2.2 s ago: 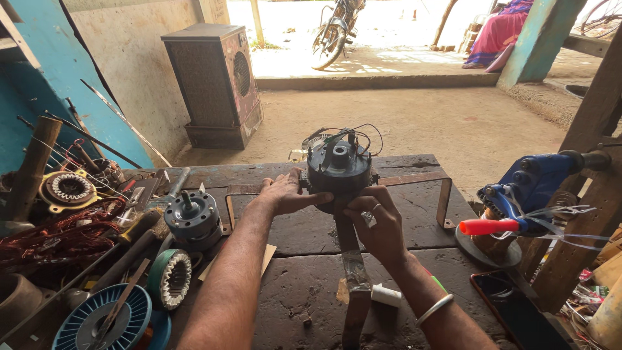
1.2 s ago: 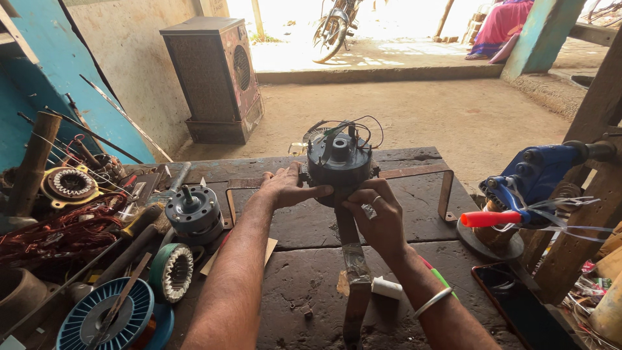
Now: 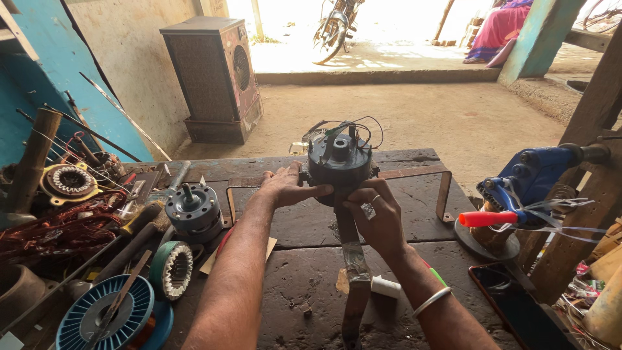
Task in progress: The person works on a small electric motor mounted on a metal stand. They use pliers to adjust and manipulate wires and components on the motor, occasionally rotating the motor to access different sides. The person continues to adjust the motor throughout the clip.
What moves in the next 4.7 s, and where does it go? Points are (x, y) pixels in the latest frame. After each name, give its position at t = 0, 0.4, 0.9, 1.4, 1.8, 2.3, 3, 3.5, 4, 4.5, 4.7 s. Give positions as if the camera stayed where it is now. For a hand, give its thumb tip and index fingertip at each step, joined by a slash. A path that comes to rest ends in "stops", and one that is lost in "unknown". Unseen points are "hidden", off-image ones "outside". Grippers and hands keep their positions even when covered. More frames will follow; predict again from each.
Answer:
right hand: (348, 203)/(352, 197) (347, 203)/(350, 198) (351, 201)/(352, 198) (347, 203)/(350, 195) (347, 203)/(350, 197) (347, 203)/(352, 190) (358, 201)/(359, 193) (360, 209)/(359, 203) (386, 239)/(383, 234) (359, 193)/(360, 186) (359, 165)/(362, 149)

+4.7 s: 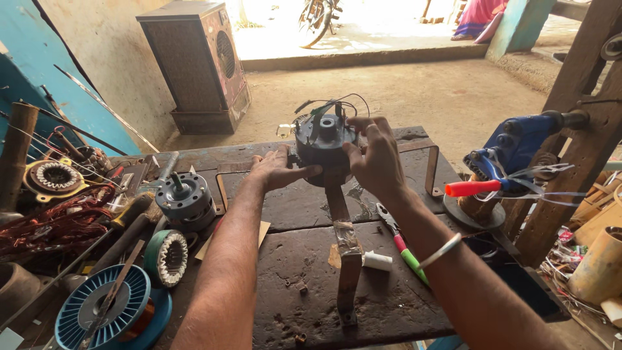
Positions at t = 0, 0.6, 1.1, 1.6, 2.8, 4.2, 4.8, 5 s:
left hand: (323, 172)/(290, 147) (322, 177)/(292, 149) (321, 181)/(289, 153) (321, 182)/(289, 151) (319, 182)/(290, 150) (310, 184)/(287, 160) stops
right hand: (346, 143)/(349, 127) (346, 146)/(343, 138) (346, 193)/(350, 187) (388, 159)/(390, 150) (366, 153)/(368, 143) (363, 151)/(360, 146) stops

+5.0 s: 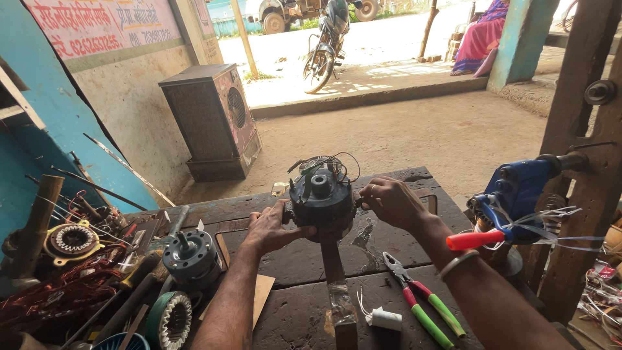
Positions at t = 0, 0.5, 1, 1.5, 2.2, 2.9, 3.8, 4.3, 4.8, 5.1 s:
small grey motor with upright shaft: (191, 259) (191, 259) (191, 259) (191, 259) (191, 259) (191, 259) (185, 238) (188, 250) stops
left hand: (314, 237)/(291, 207) (312, 234)/(291, 202) (314, 234)/(286, 201) (316, 234)/(287, 203) (320, 231)/(292, 209) (256, 240)/(243, 206) (189, 244)/(182, 222) (277, 213)/(267, 223) (288, 232)/(272, 221) (279, 235)/(269, 227)
right hand: (361, 198)/(361, 195) (361, 202)/(367, 200) (362, 204)/(369, 201) (363, 210)/(364, 199) (323, 300)/(335, 280) (333, 302)/(339, 289) (334, 303)/(340, 291) (331, 303)/(337, 292) (336, 305)/(342, 294) (359, 300)/(362, 290)

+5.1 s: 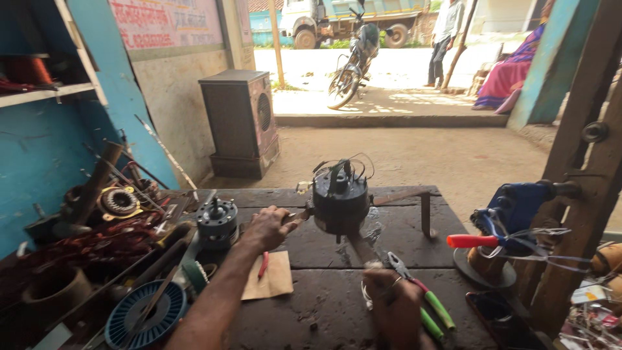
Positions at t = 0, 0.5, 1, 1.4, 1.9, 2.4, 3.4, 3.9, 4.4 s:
black electric motor on three-legged metal stand: (340, 200) (351, 205) (349, 208) (327, 210) stops
pliers with green and red handles: (416, 288) (416, 288) (416, 288) (416, 288) (416, 288) (416, 288) (477, 315) outside (402, 279)
left hand: (298, 222)/(289, 215) (310, 243)/(295, 241) (310, 248)/(297, 246) (293, 256)/(273, 246) (285, 270)/(270, 257) stops
right hand: (365, 284)/(368, 276) (427, 280)/(427, 269) (442, 269)/(436, 264) (425, 273)/(419, 266) (458, 290)/(461, 277) (497, 344)/(522, 312) (485, 308)/(485, 335) outside (421, 289)/(405, 291)

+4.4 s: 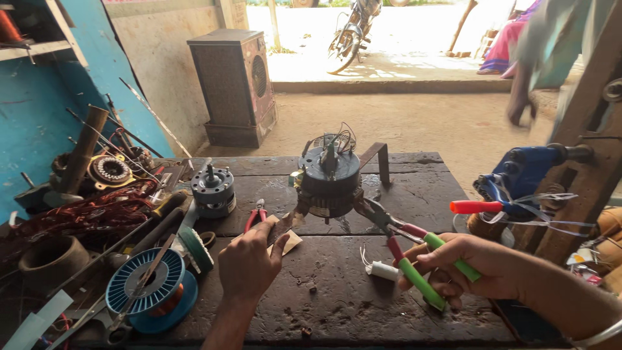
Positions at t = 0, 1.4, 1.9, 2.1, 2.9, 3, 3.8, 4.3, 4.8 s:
pliers with green and red handles: (406, 243) (464, 257) (494, 271) (441, 262) (406, 230) (408, 227) (424, 221) (414, 226) (406, 229)
right hand: (422, 253)/(406, 255) (488, 291)/(454, 289) (523, 303)/(481, 303) (463, 276)/(444, 288) (424, 234)/(409, 253) (424, 231)/(408, 252) (444, 241)/(422, 261) (472, 260)/(449, 274) (426, 238)/(413, 250)

